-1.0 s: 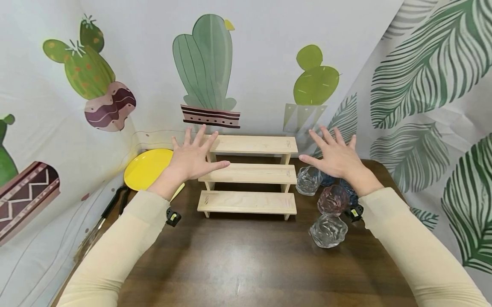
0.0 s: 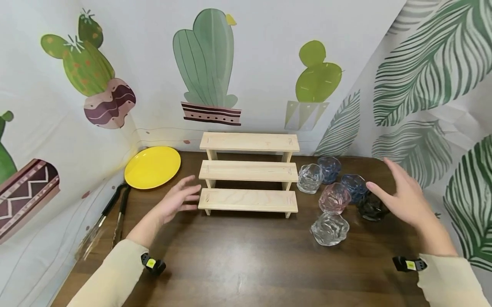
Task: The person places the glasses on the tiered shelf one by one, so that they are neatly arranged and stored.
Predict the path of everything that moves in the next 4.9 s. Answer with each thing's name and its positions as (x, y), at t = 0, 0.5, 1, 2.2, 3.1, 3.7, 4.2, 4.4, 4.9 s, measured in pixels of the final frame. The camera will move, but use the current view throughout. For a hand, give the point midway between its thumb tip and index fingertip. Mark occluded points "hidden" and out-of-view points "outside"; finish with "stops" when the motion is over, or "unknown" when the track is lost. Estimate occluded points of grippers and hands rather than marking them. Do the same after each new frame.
dark green glass: (372, 207) (372, 207) (375, 205) (386, 194) (371, 154) (315, 134) (276, 129) (263, 129) (240, 130)
left hand: (198, 180) (203, 193) stops
right hand: (380, 169) (388, 192) (378, 198) (390, 189) (373, 149) (316, 129) (275, 125) (262, 124) (238, 123)

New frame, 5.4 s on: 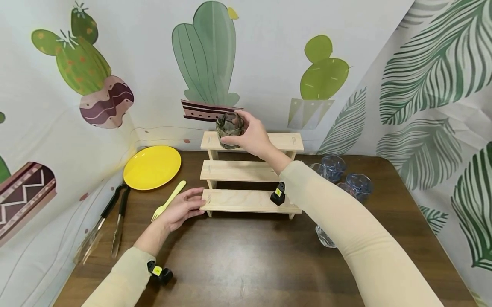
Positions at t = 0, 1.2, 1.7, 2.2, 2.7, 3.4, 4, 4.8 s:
right hand: (229, 124) (266, 114) (327, 128) (367, 160) (368, 182) (359, 185) stops

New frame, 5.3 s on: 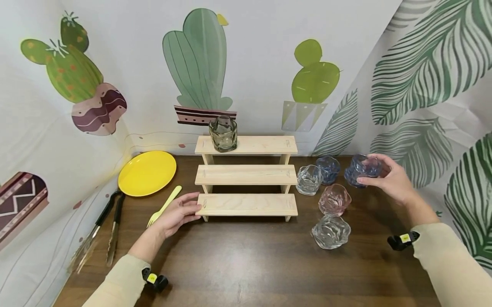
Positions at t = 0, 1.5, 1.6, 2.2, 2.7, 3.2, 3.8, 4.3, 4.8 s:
blue glass: (363, 171) (287, 133) (283, 133) (272, 133) stops
right hand: (364, 168) (288, 127) (284, 127) (272, 127) (277, 125) (306, 133) (335, 177) (338, 193) (338, 197)

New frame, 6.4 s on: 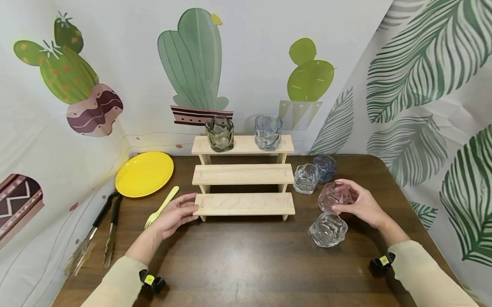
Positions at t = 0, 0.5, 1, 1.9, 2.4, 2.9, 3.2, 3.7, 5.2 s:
pink glass: (335, 198) (336, 186) (319, 175) (249, 174) (231, 170) (223, 169) stops
right hand: (337, 194) (338, 182) (320, 173) (248, 170) (228, 167) (221, 166) (220, 165) (221, 163) (330, 212)

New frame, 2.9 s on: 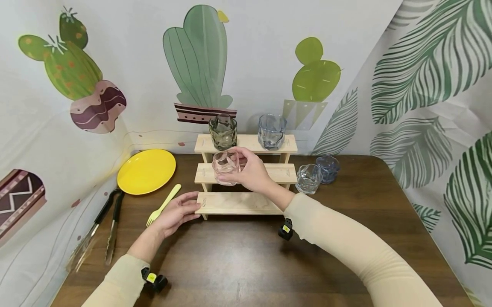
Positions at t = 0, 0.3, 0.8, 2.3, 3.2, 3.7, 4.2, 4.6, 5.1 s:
clear glass: (330, 231) (330, 231) (330, 231) (330, 231) (331, 231) (330, 230) (329, 229) (327, 217) (316, 196)
right hand: (224, 165) (223, 164) (224, 162) (333, 213) (333, 229) (332, 229) (331, 228) (329, 217) (317, 196)

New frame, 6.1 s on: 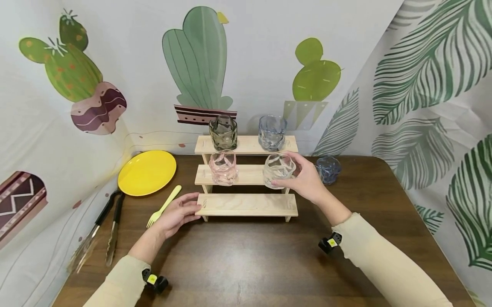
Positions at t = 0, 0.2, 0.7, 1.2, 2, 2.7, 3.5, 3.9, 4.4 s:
clear glass: (309, 179) (309, 179) (309, 179) (309, 179) (309, 179) (309, 179) (307, 178) (308, 180) (317, 186)
right hand: (280, 168) (277, 166) (275, 164) (281, 164) (320, 173) (313, 180) (307, 177) (307, 177) (317, 183)

